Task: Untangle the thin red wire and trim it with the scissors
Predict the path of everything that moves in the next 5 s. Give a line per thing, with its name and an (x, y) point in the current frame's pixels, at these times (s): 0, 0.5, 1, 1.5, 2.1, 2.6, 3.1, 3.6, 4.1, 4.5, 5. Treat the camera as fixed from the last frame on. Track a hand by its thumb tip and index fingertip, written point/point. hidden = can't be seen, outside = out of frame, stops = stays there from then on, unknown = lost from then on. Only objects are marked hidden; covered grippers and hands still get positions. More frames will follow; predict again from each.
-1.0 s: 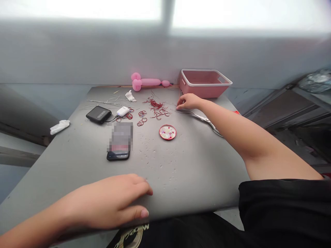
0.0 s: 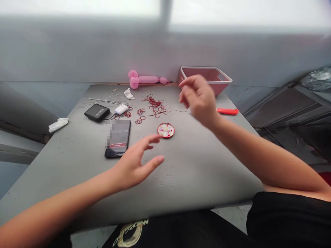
thin red wire: (180, 87) (154, 131) (131, 111) (101, 97) (122, 115) (137, 119) (125, 114) (133, 123) (158, 143) (168, 151) (173, 134)
small round red patterned lid: (165, 130) (165, 130) (165, 130) (165, 130) (165, 130) (165, 130) (169, 126) (170, 120) stops
left hand: (161, 155)/(161, 137) (134, 103)/(144, 124) (122, 91)/(128, 107) (83, 71)/(96, 90) (100, 79)/(101, 87) (121, 86)/(122, 90) (114, 78)/(115, 84) (111, 79)/(116, 86) (152, 109)/(154, 117) (180, 139)/(178, 143) (178, 127)/(169, 131)
right hand: (187, 85)/(186, 87) (157, 136)/(158, 141) (153, 151)/(151, 138) (195, 93)/(184, 103) (187, 113)/(185, 111) (170, 129)/(167, 123) (165, 131)/(167, 114) (178, 141)/(169, 136) (183, 131)/(180, 134) (189, 127)/(183, 133) (180, 145)/(181, 147)

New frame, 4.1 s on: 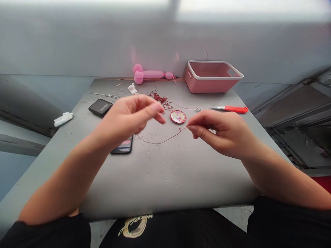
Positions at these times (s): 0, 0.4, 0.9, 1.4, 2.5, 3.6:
thin red wire: (165, 141) (177, 150) (183, 131) (187, 132) (185, 139) (174, 127)
left hand: (160, 104)/(162, 113) (191, 137)/(187, 142) (190, 124)/(178, 129) (188, 130)/(181, 131) (193, 140)/(182, 143) (178, 128)/(172, 130)
right hand: (192, 128)/(189, 131) (200, 124)/(194, 130) (190, 143)/(193, 146) (194, 137)/(196, 141) (186, 139)/(187, 142) (245, 88)/(232, 97)

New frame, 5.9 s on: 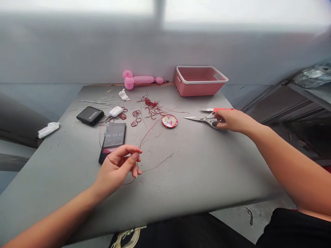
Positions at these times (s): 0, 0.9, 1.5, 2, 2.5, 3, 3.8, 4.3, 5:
thin red wire: (140, 149) (137, 151) (139, 152) (137, 151) (143, 152) (150, 170) (129, 126) (95, 102) (60, 86)
silver scissors with grey handles: (208, 121) (189, 131) (186, 126) (185, 117) (196, 122) (209, 127) stops
left hand: (141, 154)/(140, 154) (139, 155)/(140, 154) (140, 156)/(142, 156) (139, 154)/(140, 154) (144, 157)/(144, 158) (153, 171)/(155, 168) (119, 105)/(130, 111) (79, 78)/(97, 80) (57, 73)/(70, 85)
right hand: (211, 123)/(219, 120) (186, 140)/(193, 145) (180, 134)/(194, 143) (180, 122)/(195, 130) unknown

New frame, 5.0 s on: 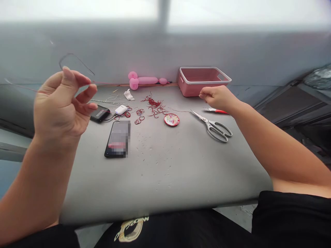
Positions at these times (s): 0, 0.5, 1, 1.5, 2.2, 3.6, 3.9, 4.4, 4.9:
thin red wire: (78, 83) (126, 121) (130, 125) (131, 118) (137, 118) (142, 122) stops
silver scissors with grey handles: (209, 124) (209, 124) (206, 123) (215, 148) (155, 144) (150, 138) (152, 137) (158, 127) (161, 125)
left hand: (76, 72)/(86, 82) (123, 118)/(118, 116) (127, 124)/(123, 123) (129, 116)/(125, 117) (139, 118)/(132, 121) (145, 125)/(138, 126) (141, 121)/(134, 124) (139, 121)/(136, 123) (141, 121)/(140, 119)
right hand: (202, 98)/(202, 101) (205, 107)/(204, 99) (220, 134)/(221, 132) (214, 148)/(226, 144) (159, 154)/(171, 165) (153, 143)/(168, 157) (150, 149)/(167, 153) (162, 133)/(176, 126) (166, 130)/(182, 125)

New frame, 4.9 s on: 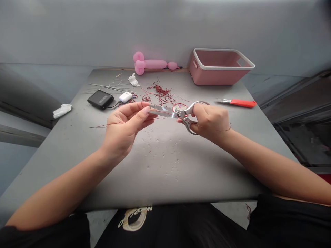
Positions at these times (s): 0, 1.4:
silver scissors with grey handles: (181, 114) (174, 125)
left hand: (150, 109)/(149, 107) (150, 106)/(140, 106)
right hand: (177, 120)/(193, 116) (169, 138)/(185, 140)

